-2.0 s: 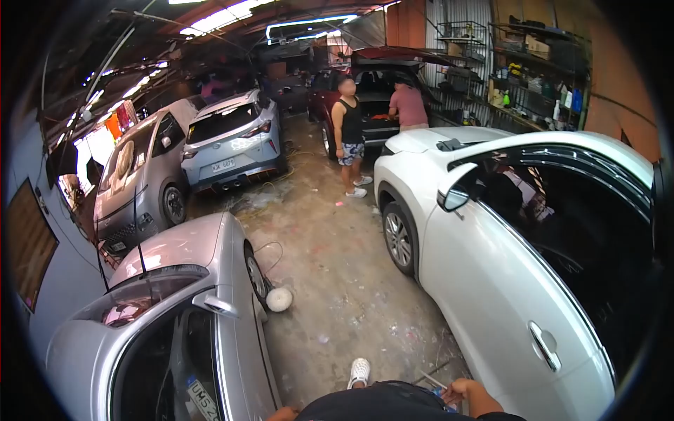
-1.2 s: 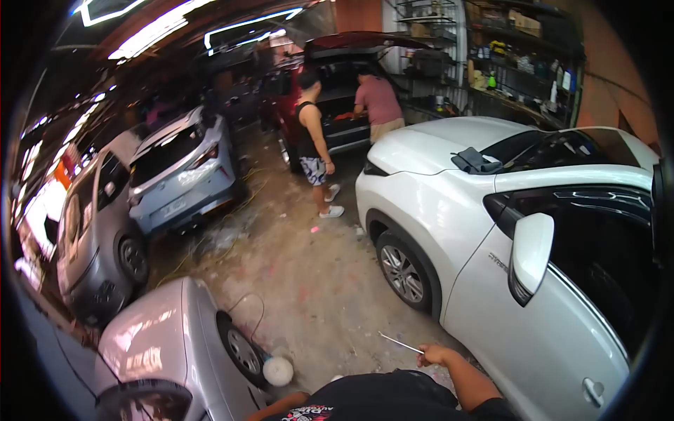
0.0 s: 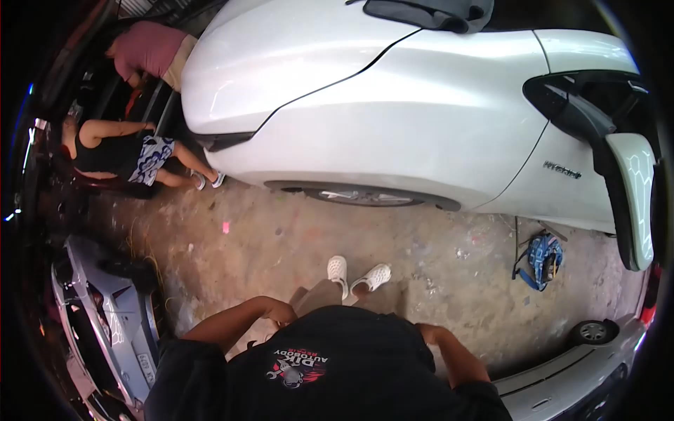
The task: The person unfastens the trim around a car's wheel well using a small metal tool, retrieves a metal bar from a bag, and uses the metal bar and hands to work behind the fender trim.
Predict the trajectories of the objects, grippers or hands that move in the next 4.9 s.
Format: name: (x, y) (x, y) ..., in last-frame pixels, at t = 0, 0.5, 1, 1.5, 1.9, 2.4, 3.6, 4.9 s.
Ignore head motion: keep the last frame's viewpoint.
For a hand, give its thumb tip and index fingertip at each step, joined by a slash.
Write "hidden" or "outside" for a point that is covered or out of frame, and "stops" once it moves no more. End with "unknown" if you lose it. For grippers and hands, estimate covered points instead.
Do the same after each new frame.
forked metal clip removal tool: (413, 258) (403, 235) (399, 211) (401, 232) (404, 226) (403, 224) (397, 200) (389, 200)
left hand: (295, 329)/(297, 332) (361, 204)/(367, 192) (366, 204)/(372, 198) (368, 205)/(374, 193) (369, 203)/(375, 192) (378, 196)/(384, 184) (384, 193)/(392, 189) (384, 193)/(386, 186)
right hand: (407, 342)/(400, 339) (405, 249)/(404, 248) (395, 209)/(392, 205) (401, 211)/(394, 210) (403, 223)/(398, 224) (401, 223)/(397, 222) (396, 200)/(390, 196) (388, 201)/(383, 197)

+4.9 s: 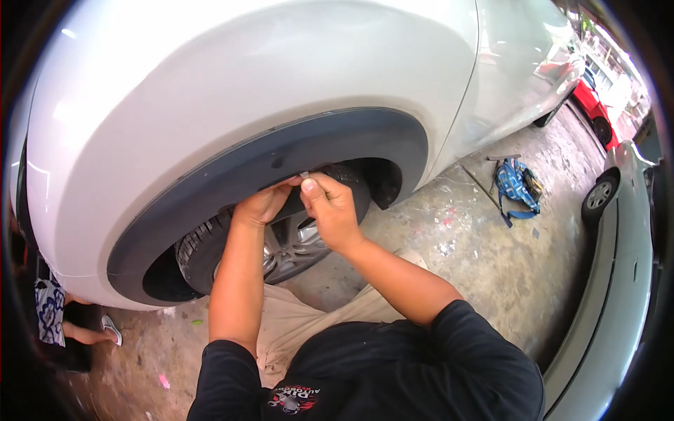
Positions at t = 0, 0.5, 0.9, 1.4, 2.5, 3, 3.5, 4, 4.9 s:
forked metal clip removal tool: (306, 181) (302, 181) (305, 179) (314, 176) (311, 176) (314, 204) (304, 220) (299, 225) (305, 244)
left hand: (290, 176)/(287, 160) (272, 162)/(275, 155) (291, 176)/(286, 160) (301, 172)/(299, 156) (296, 175)/(296, 160) (293, 175)/(292, 161) (295, 177)/(293, 163) (295, 175)/(296, 166) (284, 169)/(298, 171)
right hand: (306, 182)/(294, 186) (298, 173)/(284, 183) (307, 176)/(296, 190) (320, 170)/(316, 190) (315, 173)/(317, 196) (310, 175)/(303, 195) (305, 178)/(295, 194) (304, 176)/(297, 194) (300, 182)/(286, 186)

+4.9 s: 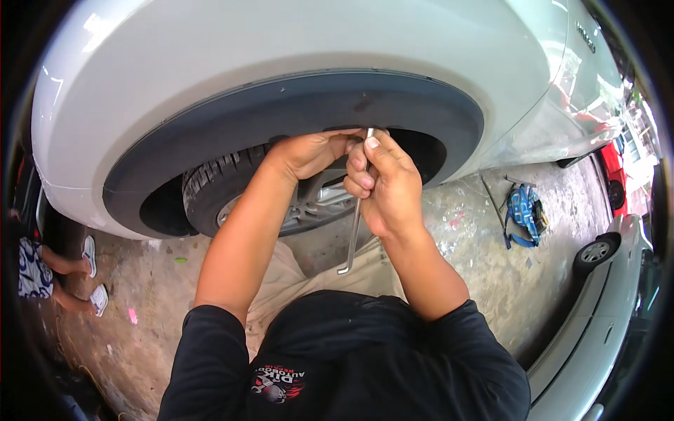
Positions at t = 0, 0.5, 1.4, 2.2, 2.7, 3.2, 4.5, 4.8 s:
forked metal clip removal tool: (358, 204) (357, 185) (362, 214) (363, 193) (362, 183) (348, 174) (360, 214) (361, 216)
left hand: (356, 118)/(369, 125) (357, 100)/(381, 119) (355, 104)/(373, 123) (359, 107)/(381, 121) (357, 101)/(379, 116) (362, 109)/(380, 114) (366, 112)/(369, 121) (359, 119)/(370, 125)

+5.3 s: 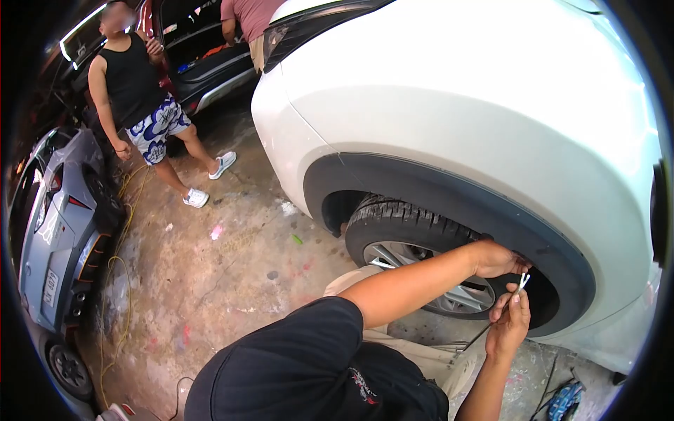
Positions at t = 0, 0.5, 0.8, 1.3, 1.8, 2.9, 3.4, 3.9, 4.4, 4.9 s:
forked metal clip removal tool: (495, 319) (503, 338) (504, 341) (505, 345) (506, 343) (494, 330) (491, 330) (498, 323) (494, 317) (493, 310)
small black plastic trim clip: hidden hidden hidden hidden hidden (485, 251) (500, 292) (495, 283) (499, 282) (492, 265)
left hand: (533, 248)/(538, 256) (543, 285)/(548, 287) (543, 297)/(553, 294) (545, 302)/(553, 300) (546, 310)/(558, 304) (477, 254)/(484, 253) (497, 292)/(507, 287) (489, 284)/(500, 278) (494, 278)/(495, 282) (485, 270)/(489, 263)
right hand: (518, 294)/(511, 286) (530, 315)/(525, 307) (532, 320)/(527, 311) (535, 325)/(531, 317) (538, 323)/(533, 315) (518, 303)/(510, 299) (503, 309)/(496, 302) (510, 297)/(501, 289) (505, 291)/(497, 282) (504, 285)/(495, 278)

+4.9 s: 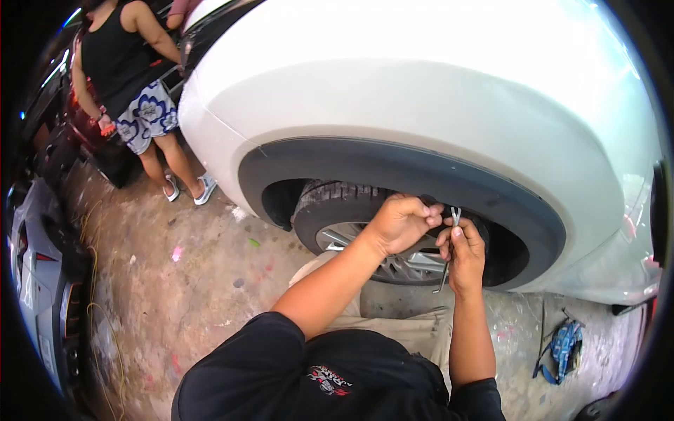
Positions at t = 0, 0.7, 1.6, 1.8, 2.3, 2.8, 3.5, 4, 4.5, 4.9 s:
forked metal clip removal tool: (450, 253) (467, 336) (459, 353) (454, 360) (456, 356) (472, 336) (414, 240) (367, 180) (361, 177) (359, 178)
small black plastic trim clip: (431, 204) (417, 190) (413, 189) (410, 188) (368, 178) (357, 174) (346, 175) hidden hidden hidden
left hand: (425, 210)/(427, 202) (410, 199)/(417, 191) (408, 195)/(426, 182) (402, 195)/(419, 178) (357, 181)/(366, 165) (348, 177)/(353, 163) (339, 168)/(345, 163) (347, 168)/(356, 169) stops
right hand: (454, 226)/(443, 222) (467, 336)/(466, 338) (459, 352)/(456, 355) (454, 355)/(452, 358) (455, 354)/(453, 355) (470, 334)/(467, 333) (418, 245)/(412, 239) (369, 180)/(361, 178) (367, 177)/(361, 173) (367, 179)/(359, 183)

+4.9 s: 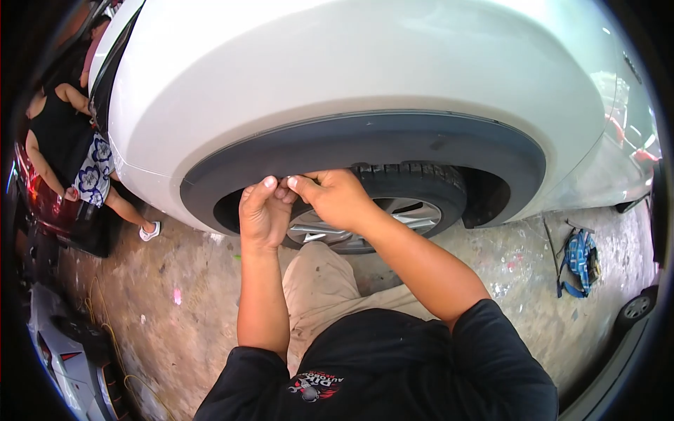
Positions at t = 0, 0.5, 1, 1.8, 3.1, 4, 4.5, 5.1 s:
forked metal clip removal tool: (286, 181) (286, 181) (300, 181) (475, 258) (474, 280) (475, 285) (480, 290) (462, 276)
left hand: (269, 179)/(276, 175) (271, 177)/(277, 179) (288, 186)/(294, 171) (351, 174)/(360, 149) (359, 135)/(381, 136) (362, 126)/(378, 133) (349, 136)/(355, 145) (357, 131)/(359, 140)
right hand: (294, 179)/(290, 186) (293, 178)/(287, 184) (305, 185)/(303, 192) (472, 251)/(465, 254) (473, 281)/(469, 286) (473, 286)/(469, 287) (478, 289)/(473, 291) (461, 275)/(457, 278)

